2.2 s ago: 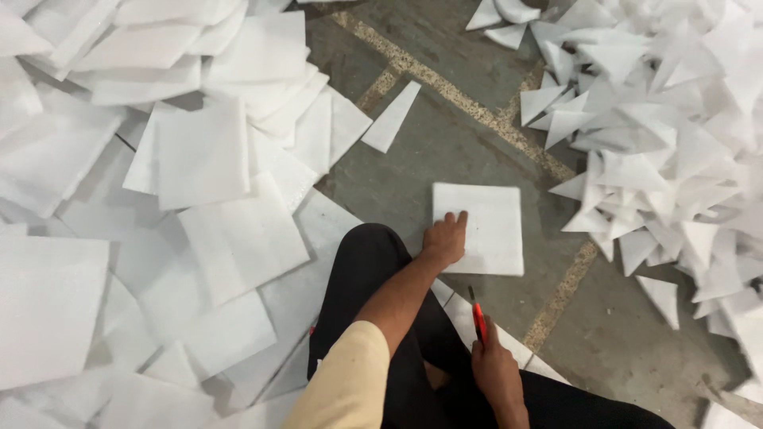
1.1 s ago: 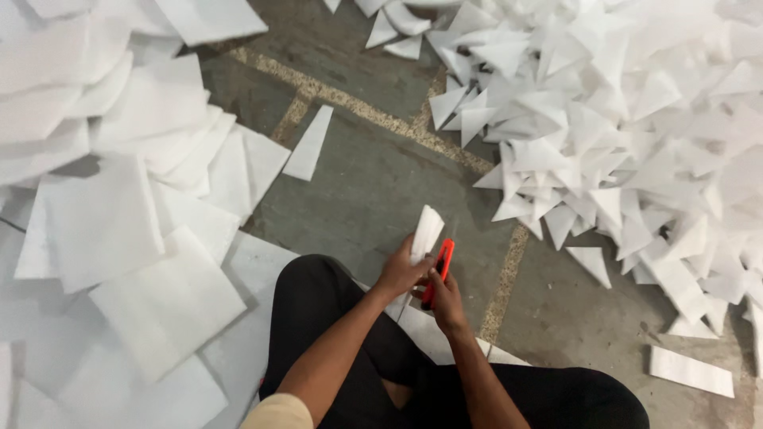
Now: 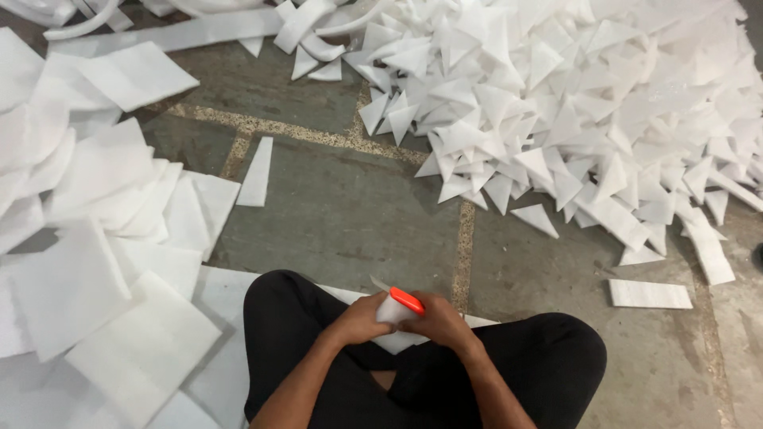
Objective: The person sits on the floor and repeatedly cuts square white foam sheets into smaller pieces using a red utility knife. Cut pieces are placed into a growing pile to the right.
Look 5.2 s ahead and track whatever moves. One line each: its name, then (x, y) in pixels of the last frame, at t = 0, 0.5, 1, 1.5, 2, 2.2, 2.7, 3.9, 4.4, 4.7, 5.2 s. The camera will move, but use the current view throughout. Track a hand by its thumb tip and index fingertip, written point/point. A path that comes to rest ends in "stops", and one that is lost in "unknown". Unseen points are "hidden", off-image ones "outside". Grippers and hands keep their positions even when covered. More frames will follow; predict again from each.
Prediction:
red utility knife: (405, 300) (446, 291) (484, 277) (491, 276) (449, 268) (453, 266) (420, 265) (346, 223) (370, 291) (357, 261) (335, 206)
square white foam sheet: (395, 319) (408, 323) (425, 286) hidden hidden hidden hidden hidden hidden hidden hidden
square white foam sheet: (144, 348) (144, 348) (144, 348) (144, 348) (139, 341) (158, 318) (342, 231) (351, 229) (338, 226) (348, 237) (355, 243)
left hand: (393, 328)/(391, 302) (395, 316)/(386, 287) (453, 278)/(468, 244) (386, 222)/(365, 177) (206, 375)/(162, 324) (204, 325)/(186, 296) (350, 284)/(361, 255) (342, 264)/(329, 218) (348, 268)/(332, 227) stops
right hand: (399, 330)/(403, 303) (435, 309)/(446, 294) (473, 279)/(475, 269) (474, 280)/(470, 283) (434, 280)/(435, 279) (440, 280)/(444, 269) (421, 286)/(423, 265) (354, 239)/(347, 218) (378, 315)/(377, 285) (363, 281)/(364, 256) (342, 225)/(337, 202)

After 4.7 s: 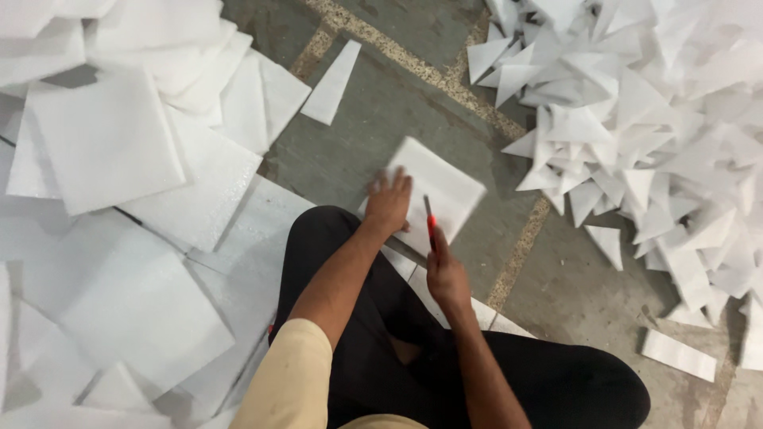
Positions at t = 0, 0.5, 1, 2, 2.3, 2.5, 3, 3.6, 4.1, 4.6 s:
red utility knife: (432, 230) (426, 160) (440, 292) (433, 175) (436, 273) (436, 284) (436, 192) (437, 237) (494, 228) (498, 224)
square white foam sheet: (423, 197) (426, 200) (427, 204) (430, 194) (430, 197) (434, 191) (428, 195) (431, 192) (459, 216) (467, 222)
left hand: (406, 231)/(409, 173) (408, 231)/(411, 174) (411, 232)/(412, 175) (415, 220)/(413, 174) (415, 223)/(410, 179) (410, 207)/(407, 196) (412, 215)/(415, 176) (408, 206)/(416, 174) (420, 209)/(431, 185) (452, 208)/(445, 192)
right hand: (432, 254)/(440, 227) (427, 184)/(430, 156) (445, 320)/(445, 288) (432, 199)/(437, 174) (437, 298)/(443, 268) (439, 314)/(444, 283) (435, 217)/(441, 189) (440, 255)/(442, 233) (484, 248)/(488, 241) (484, 232)/(479, 233)

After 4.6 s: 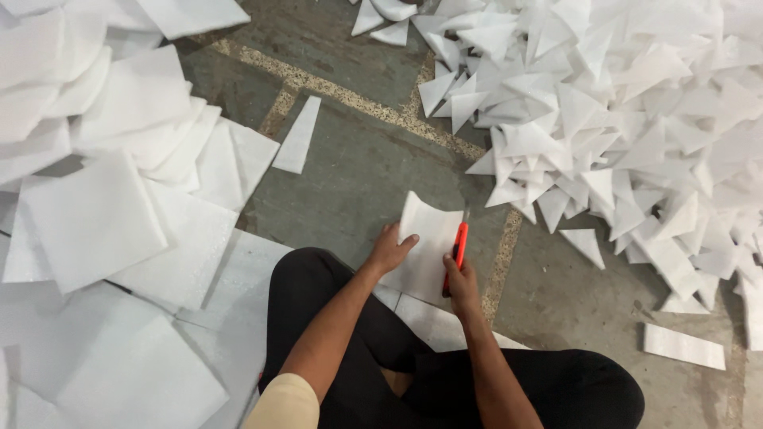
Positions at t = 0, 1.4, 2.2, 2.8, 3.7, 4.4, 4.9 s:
red utility knife: (460, 245) (432, 296) (454, 309) (513, 285) (474, 274) (407, 253) (385, 182)
square white foam sheet: (424, 248) (417, 321) (429, 345) hidden hidden hidden hidden
square white foam sheet: (182, 244) (182, 244) (182, 244) (182, 244) (356, 201) (385, 216) (388, 219)
left hand: (416, 237)/(408, 224) (409, 335)/(423, 295) (445, 349)/(441, 319) (483, 202)/(483, 154) (360, 245)/(374, 212) (376, 253)/(368, 202) (377, 255)/(371, 202)
right hand: (448, 255)/(445, 257) (421, 323)/(438, 290) (446, 324)/(459, 309) (498, 288)/(490, 289) (459, 294)/(465, 281) (408, 278)/(415, 246) (388, 205)/(388, 179)

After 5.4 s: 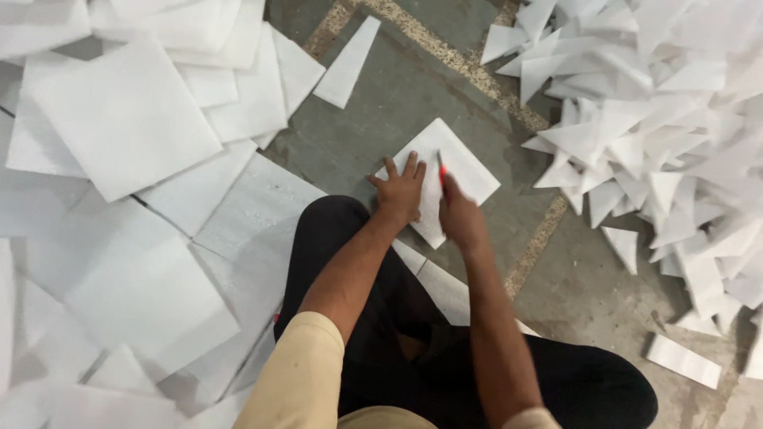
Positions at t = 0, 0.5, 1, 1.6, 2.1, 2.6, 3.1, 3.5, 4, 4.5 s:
red utility knife: (442, 176) (444, 274) (444, 170) (440, 185) (446, 251) (440, 162) (443, 284) (444, 240) (441, 159) (444, 252)
left hand: (417, 221)/(423, 161) (421, 221)/(421, 173) (417, 209)/(418, 160) (417, 214)/(418, 164) (425, 212)/(414, 176) (423, 216)/(419, 165) (420, 207)/(416, 177) (424, 214)/(418, 178) (420, 209)/(423, 164) (421, 207)/(424, 163)
right hand: (443, 192)/(445, 168) (446, 303)/(453, 273) (442, 195)/(448, 168) (443, 204)/(444, 182) (446, 280)/(453, 251) (440, 182)/(445, 158) (447, 314)/(450, 285) (442, 263)/(452, 237) (440, 184)/(446, 158) (442, 285)/(450, 250)

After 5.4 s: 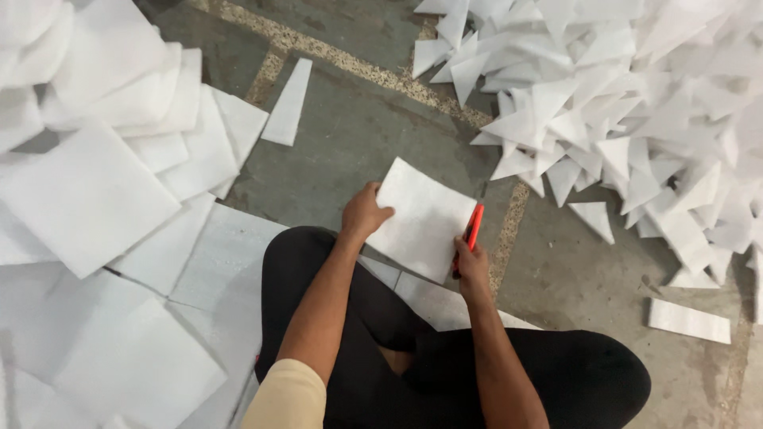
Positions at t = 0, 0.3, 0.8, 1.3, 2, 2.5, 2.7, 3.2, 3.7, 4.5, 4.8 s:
red utility knife: (473, 229) (463, 220) (458, 228) (432, 285) (446, 256) (457, 282) (527, 272) (516, 265) (483, 257) (453, 252) (456, 262)
square white foam sheet: (423, 220) (422, 220) (430, 224) (421, 260) (422, 271) (429, 318) (444, 293) hidden hidden hidden hidden
stack of white foam sheets: (117, 62) (117, 62) (117, 62) (117, 62) (117, 62) (117, 62) (117, 62) (117, 62) (96, 45) (146, 128) (160, 176)
large white foam sheet: (86, 198) (86, 198) (86, 198) (86, 198) (86, 198) (86, 198) (86, 198) (86, 198) (86, 198) (110, 285) (141, 343)
left hand: (392, 210)/(375, 184) (414, 208)/(407, 184) (424, 229)/(421, 205) (414, 253)/(411, 227) (416, 261)/(399, 227) (451, 323)/(454, 282) (462, 301)/(492, 249) (413, 156)/(398, 103) (156, 116)/(151, 75) (207, 196)/(213, 173) (226, 237)/(219, 214)
right hand: (457, 239)/(454, 244) (443, 230)/(440, 233) (439, 238)/(439, 232) (426, 293)/(437, 272) (438, 271)/(447, 259) (456, 296)/(466, 279) (512, 274)/(511, 262) (497, 264)/(490, 257) (464, 261)/(461, 254) (441, 260)/(439, 256) (443, 273)/(442, 265)

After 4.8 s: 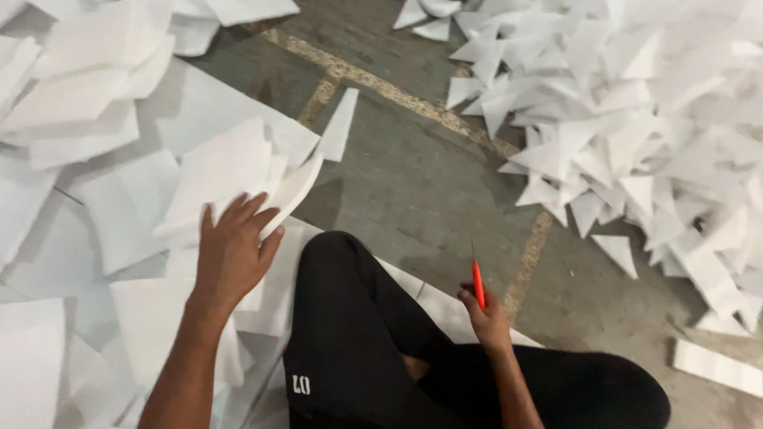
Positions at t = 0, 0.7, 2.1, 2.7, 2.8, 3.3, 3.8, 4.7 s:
red utility knife: (478, 284) (584, 288) (434, 245) (411, 174) (411, 176) (434, 304) (421, 224) (430, 301)
square white foam sheet: (292, 193) (496, 281) (415, 212) (416, 217) (415, 215) (422, 212) (416, 217) (416, 215)
left hand: (277, 233)/(274, 212) (423, 281)/(441, 257) (396, 241)/(398, 199) (398, 229)/(399, 198) (397, 223)/(399, 197) (405, 240)/(401, 211) (403, 244)/(399, 201) (403, 244)/(398, 201)
right hand: (465, 292)/(464, 286) (551, 295)/(553, 286) (435, 270)/(444, 241) (413, 193)/(414, 171) (415, 196)/(415, 175) (438, 330)/(438, 300) (422, 246)/(426, 220) (434, 323)/(435, 297)

